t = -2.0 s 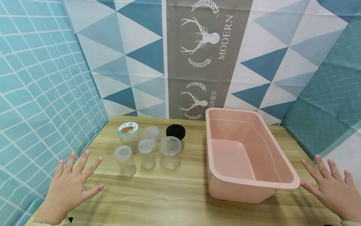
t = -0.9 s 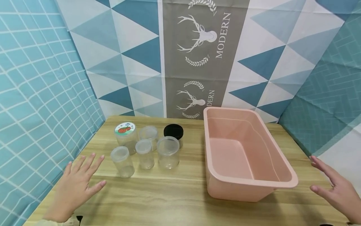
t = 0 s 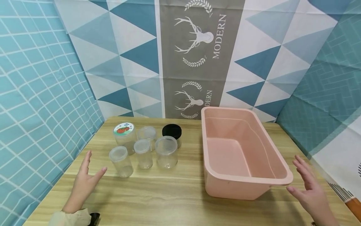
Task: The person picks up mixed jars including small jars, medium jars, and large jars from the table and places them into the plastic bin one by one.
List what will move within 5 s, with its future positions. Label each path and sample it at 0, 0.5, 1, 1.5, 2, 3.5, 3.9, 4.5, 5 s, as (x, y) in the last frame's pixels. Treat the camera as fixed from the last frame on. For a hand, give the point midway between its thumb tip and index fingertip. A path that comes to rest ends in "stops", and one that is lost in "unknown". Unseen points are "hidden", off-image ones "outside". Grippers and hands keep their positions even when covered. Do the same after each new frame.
small clear jar with translucent lid: (121, 162) (121, 162) (121, 162) (122, 162) (122, 162) (117, 157) (120, 152) (121, 145) (128, 141)
left hand: (92, 159) (98, 158) (109, 156) (113, 156) (116, 158) (112, 149) (117, 145) (120, 139) (127, 137)
right hand: (286, 172) (284, 170) (277, 173) (276, 174) stops

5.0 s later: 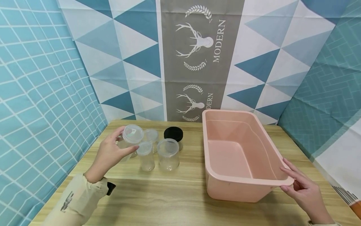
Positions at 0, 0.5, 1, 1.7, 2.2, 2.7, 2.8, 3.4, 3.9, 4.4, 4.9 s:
small clear jar with translucent lid: (130, 142) (134, 138) (147, 134) (165, 124) (182, 122) (196, 117) (200, 117) (236, 122) (247, 127) (257, 133) (258, 144)
left hand: (129, 138) (135, 134) (147, 131) (166, 123) (183, 124) (197, 119) (200, 119) (238, 125) (249, 128) (259, 137) (259, 148)

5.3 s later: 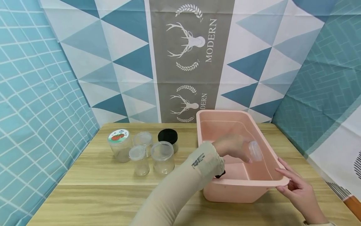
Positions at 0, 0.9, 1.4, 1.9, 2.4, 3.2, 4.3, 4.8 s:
small clear jar with translucent lid: (250, 151) (249, 162) (245, 170) (242, 179) stops
left hand: (252, 154) (251, 164) (257, 163) (260, 159) (269, 153) (253, 136) (206, 140) (178, 139)

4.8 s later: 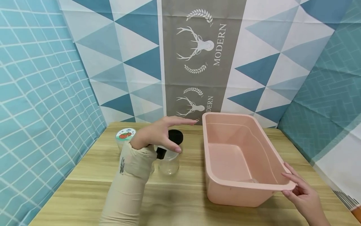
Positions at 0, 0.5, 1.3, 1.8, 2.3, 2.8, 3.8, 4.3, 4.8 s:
small clear jar with translucent lid: (151, 168) (151, 168) (151, 168) (151, 168) (148, 161) (146, 161) (146, 162) (146, 159) (146, 156)
left hand: (187, 138) (160, 139) (139, 147) (139, 152) (138, 157) (142, 161) (143, 162) (141, 159) (141, 154)

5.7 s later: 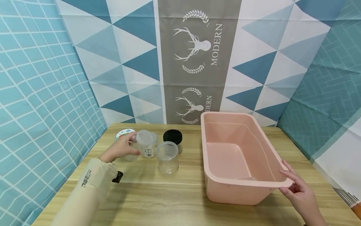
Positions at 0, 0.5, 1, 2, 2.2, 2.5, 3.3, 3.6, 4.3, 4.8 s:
small clear jar with translucent lid: (139, 145) (141, 139) (142, 132) (149, 128) (150, 127) (156, 127) (165, 128) (166, 128) (178, 134) (185, 132)
left hand: (138, 145) (138, 140) (137, 134) (144, 130) (145, 129) (150, 129) (159, 128) (160, 128) (174, 135) (180, 133)

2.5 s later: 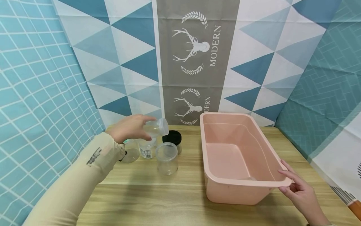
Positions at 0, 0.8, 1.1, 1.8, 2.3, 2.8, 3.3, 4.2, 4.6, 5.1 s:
small clear jar with translucent lid: (156, 128) (164, 128) (166, 129) (178, 134) (185, 132) (192, 132) (203, 127) (223, 125) (230, 128) (247, 128)
left hand: (149, 129) (159, 129) (160, 129) (174, 136) (180, 133) (189, 134) (200, 127) (219, 127) (225, 129) (244, 130)

